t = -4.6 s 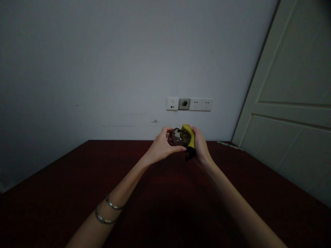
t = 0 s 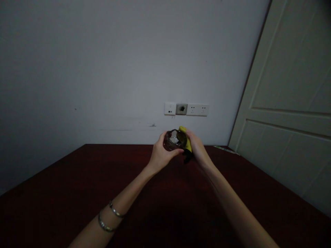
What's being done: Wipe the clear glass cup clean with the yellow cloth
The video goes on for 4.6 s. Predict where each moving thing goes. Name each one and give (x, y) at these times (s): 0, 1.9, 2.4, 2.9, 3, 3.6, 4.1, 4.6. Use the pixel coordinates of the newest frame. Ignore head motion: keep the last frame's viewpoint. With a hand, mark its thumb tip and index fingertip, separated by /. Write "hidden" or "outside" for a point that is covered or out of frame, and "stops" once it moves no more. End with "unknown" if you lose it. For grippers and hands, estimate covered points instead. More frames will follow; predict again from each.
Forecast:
clear glass cup: (175, 140) (165, 151) (166, 145) (164, 148) (163, 147) (161, 155) (153, 161) (158, 167)
yellow cloth with black edge: (188, 143) (165, 139) (161, 153) (185, 151) (187, 155) (152, 192) (162, 191) (162, 191)
left hand: (183, 150)/(171, 132) (161, 142)/(167, 144) (162, 144)/(165, 146) (162, 141)/(172, 144) (161, 139)/(172, 143) (160, 147)/(171, 152) (154, 151)/(165, 157) (155, 154)/(164, 160)
right hand: (185, 130)/(179, 127) (167, 140)/(161, 136) (167, 159)/(155, 148) (202, 160)/(183, 149) (202, 163)/(185, 152) (151, 202)/(146, 190) (171, 166)/(171, 141) (156, 184)/(165, 145)

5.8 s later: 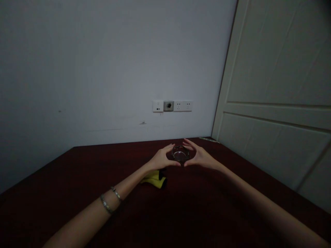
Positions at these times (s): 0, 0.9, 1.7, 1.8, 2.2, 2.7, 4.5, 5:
clear glass cup: (180, 154) (201, 163) (199, 165) (199, 165) (199, 165) stops
left hand: (178, 166)/(178, 146) (202, 173)/(198, 158) (200, 175)/(197, 161) (200, 175)/(196, 161) (200, 174)/(196, 161) (200, 175)/(193, 159) unknown
right hand: (185, 166)/(184, 138) (204, 171)/(202, 150) (203, 173)/(200, 153) stops

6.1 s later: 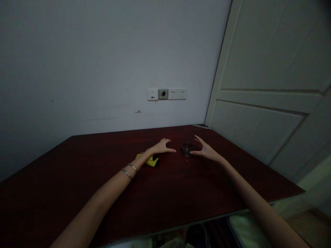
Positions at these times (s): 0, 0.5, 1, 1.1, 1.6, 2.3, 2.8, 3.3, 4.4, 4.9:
clear glass cup: (187, 148) (188, 148) (185, 147) (181, 144) (139, 143) (117, 153) (117, 155) stops
left hand: (174, 151)/(170, 141) (187, 156)/(185, 149) (184, 153)/(183, 145) (180, 151)/(180, 142) (136, 150)/(137, 140) (114, 160)/(116, 152) (115, 162)/(116, 154) (115, 163)/(117, 156) (115, 160)/(116, 145) (142, 164)/(147, 156)
right hand: (191, 151)/(194, 134) (189, 155)/(192, 138) (186, 152)/(190, 136) (182, 151)/(186, 134) (139, 150)/(144, 132) (117, 159)/(121, 140) (118, 161)/(121, 142) (118, 162)/(121, 143) (127, 157)/(130, 141) (151, 157)/(148, 150)

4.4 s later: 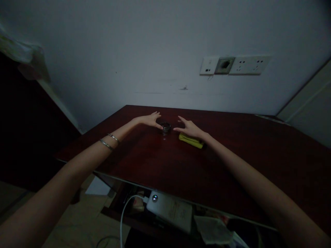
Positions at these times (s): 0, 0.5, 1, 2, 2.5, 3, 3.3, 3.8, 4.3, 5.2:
clear glass cup: (165, 127) (165, 127) (165, 127) (165, 127) (165, 127) (165, 127) (165, 127) (164, 125) (170, 122) (205, 123)
yellow cloth with black edge: (192, 141) (192, 141) (192, 141) (164, 138) (165, 132) (165, 133) (165, 132) (164, 133) (170, 130) (199, 132)
left hand: (162, 130)/(162, 117) (189, 141)/(194, 134) (190, 142)/(191, 133) (146, 143)/(151, 141) (150, 131)/(152, 129) (155, 130)/(157, 124) (158, 124)/(157, 125) (161, 121)/(159, 121) (165, 117)/(164, 118) (195, 114)/(198, 122)
right hand: (174, 130)/(177, 116) (200, 137)/(196, 129) (196, 138)/(192, 137) (181, 133)/(179, 132) (180, 127)/(176, 126) (171, 124)/(172, 121) (170, 121)/(171, 118) (167, 119)/(169, 118) (173, 117)/(174, 116) (205, 120)/(205, 119)

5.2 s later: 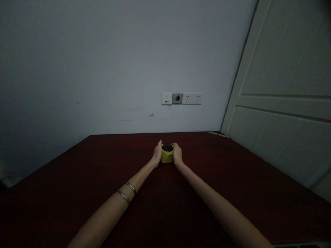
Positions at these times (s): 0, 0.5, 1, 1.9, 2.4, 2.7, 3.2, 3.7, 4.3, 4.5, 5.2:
yellow cloth with black edge: (167, 157) (166, 159) (166, 160) (166, 161) (165, 160) (163, 160) (163, 145) (174, 137) (178, 141) (186, 139) (186, 141)
left hand: (161, 140)/(165, 147) (159, 143)/(163, 149) (158, 144)/(163, 150) (160, 146)/(163, 149) (158, 144)/(157, 144) (151, 139)/(150, 138) (161, 126)/(161, 123) (174, 132)/(175, 131) (167, 136)/(166, 128) (164, 152)/(160, 139) (170, 162)/(166, 152)

